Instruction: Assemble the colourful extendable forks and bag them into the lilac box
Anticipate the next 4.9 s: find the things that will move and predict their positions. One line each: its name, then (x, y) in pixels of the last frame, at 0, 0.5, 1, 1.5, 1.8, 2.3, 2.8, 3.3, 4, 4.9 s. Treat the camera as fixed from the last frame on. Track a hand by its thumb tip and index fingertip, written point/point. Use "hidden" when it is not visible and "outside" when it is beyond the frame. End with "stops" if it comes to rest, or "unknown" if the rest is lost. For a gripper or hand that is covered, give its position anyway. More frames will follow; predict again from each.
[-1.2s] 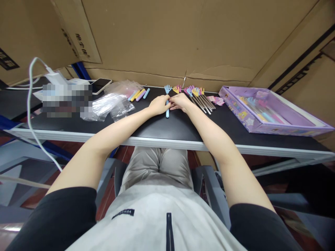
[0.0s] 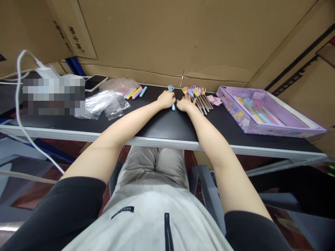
blue extendable fork: (172, 98) (173, 98) (172, 98) (170, 97) (168, 93) (168, 89) (177, 94) (183, 97) (185, 99) (190, 100)
bunch of colourful forks with metal shafts: (197, 99) (197, 99) (195, 98) (194, 98) (185, 98) (171, 98) (158, 97) (158, 98) (148, 95) (141, 93)
left hand: (173, 98)/(173, 98) (173, 98)/(172, 97) (172, 99)/(168, 98) (172, 100)/(169, 99) (170, 96)/(167, 97) (169, 90)/(166, 94) (180, 96)/(176, 98) (176, 99)/(175, 99) (161, 99)/(161, 96) (152, 97)/(154, 94)
right hand: (178, 100)/(183, 96) (177, 100)/(180, 96) (192, 93)/(196, 91) (194, 96)/(203, 98) (187, 97)/(194, 97) unknown

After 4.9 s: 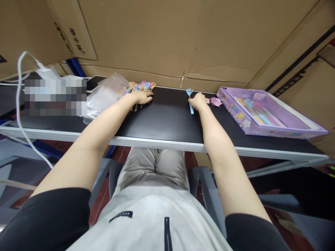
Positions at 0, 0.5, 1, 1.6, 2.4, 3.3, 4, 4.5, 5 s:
long clear plastic bag: hidden hidden (109, 95) (109, 94) (132, 85) (143, 74) (144, 85) (147, 88) (149, 90)
left hand: (152, 98)/(155, 95) (152, 93)/(151, 90) (143, 89)/(134, 81) (129, 77)/(121, 74) (140, 73)/(138, 71) (142, 67)/(135, 63) (128, 67)/(128, 72) (128, 83)/(119, 76) unknown
right hand: (190, 100)/(191, 101) (190, 102)/(190, 101) (190, 102)/(189, 103) (190, 102)/(189, 104) (189, 103)/(188, 103) (166, 90)/(170, 93) (171, 93)/(168, 94) (177, 96)/(174, 98) (177, 98)/(175, 99)

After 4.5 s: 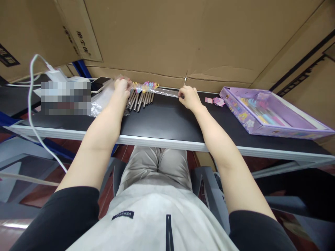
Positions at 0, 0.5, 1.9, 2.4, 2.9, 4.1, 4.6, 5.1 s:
long clear plastic bag: (151, 89) (152, 91) (155, 98) (157, 99) (156, 99) (153, 98) (151, 98) (154, 100)
right hand: (180, 96)/(177, 98) (180, 98)/(177, 99) (185, 99)/(182, 97) (192, 106)/(195, 103) (204, 107)/(208, 105) (201, 101)/(210, 102) (200, 102)/(207, 102) (201, 102)/(207, 102)

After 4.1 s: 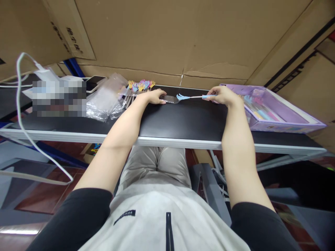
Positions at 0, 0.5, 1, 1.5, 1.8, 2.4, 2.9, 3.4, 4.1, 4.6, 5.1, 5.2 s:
blue extendable fork: (197, 97) (195, 99) (195, 99) (195, 99) (192, 99) (192, 100) (185, 99) (172, 99) (168, 100) (160, 98) (155, 97) (155, 97)
left hand: (165, 104)/(168, 95) (166, 104)/(169, 95) (172, 106)/(175, 96) (170, 104)/(176, 95) (171, 104)/(175, 95) (172, 105)/(176, 95) (173, 106)/(176, 95) (173, 106)/(177, 95) (171, 102)/(175, 94) stops
right hand: (198, 99)/(207, 99) (197, 99)/(204, 99) (198, 100)/(204, 99) (197, 99)/(203, 99) (196, 100)/(201, 99) (197, 102)/(203, 101) (189, 101)/(192, 100) (181, 101)/(181, 99) (192, 105)/(190, 102) (184, 101)/(180, 100) (178, 102)/(175, 100) (179, 102)/(175, 100)

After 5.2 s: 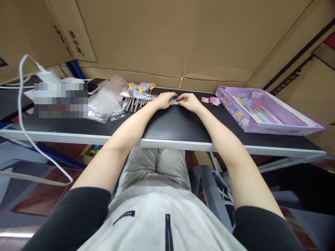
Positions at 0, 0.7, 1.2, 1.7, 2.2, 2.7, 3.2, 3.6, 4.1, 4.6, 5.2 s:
blue extendable fork: (155, 98) (155, 98) (161, 100) (175, 104) (173, 103) (173, 103) (173, 103) (173, 103) (169, 103) (167, 105) (164, 103)
long clear plastic bag: (152, 98) (153, 97) (160, 99) (174, 103) (174, 103) (174, 103) (174, 103) (174, 103) (172, 104) (167, 105) (165, 102)
left hand: (172, 104)/(177, 96) (172, 104)/(177, 97) (177, 107)/(184, 103) (178, 114)/(189, 111) (175, 98)/(181, 96) (160, 101)/(161, 97) (159, 101)/(159, 99) (159, 100)/(158, 98) (166, 96)/(163, 97) (170, 106)/(167, 103) (162, 106)/(164, 101)
right hand: (178, 104)/(175, 102) (180, 103)/(176, 104) (189, 97)/(186, 98) (192, 99)/(189, 100) (186, 106)/(183, 101) (186, 105)/(183, 100) (185, 105)/(183, 100) (185, 105)/(184, 101) (175, 109)/(170, 106) (178, 108)/(173, 105) (184, 103)/(180, 101)

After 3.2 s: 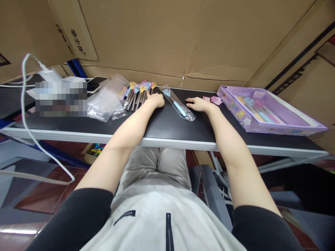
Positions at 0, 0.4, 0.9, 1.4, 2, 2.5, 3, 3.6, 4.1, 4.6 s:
blue extendable fork: (174, 102) (174, 102) (171, 103) (168, 104) (165, 102) (166, 99) (165, 100) (164, 100) (161, 102) hidden
long clear plastic bag: (175, 102) (175, 102) (173, 104) (169, 105) (166, 102) (167, 99) (166, 99) (166, 99) (164, 101) hidden
small pink label card: (206, 99) (206, 99) (206, 99) (206, 99) (206, 99) (206, 99) (198, 99) (196, 101) (197, 95) (195, 95)
left hand: (161, 100)/(160, 98) (161, 99)/(159, 97) (168, 95)/(164, 97) (172, 106)/(168, 102) (164, 105)/(165, 101) (163, 100)/(165, 99) (162, 100)/(166, 99) (161, 100)/(166, 98) (159, 102)/(165, 99) unknown
right hand: (187, 105)/(185, 100) (187, 105)/(185, 100) (176, 108)/(171, 106) (179, 107)/(175, 105) (186, 103)/(182, 101) (221, 97)/(221, 96) (196, 98)/(200, 101) (193, 104)/(197, 101) (197, 98)/(197, 98) (195, 97)/(195, 98)

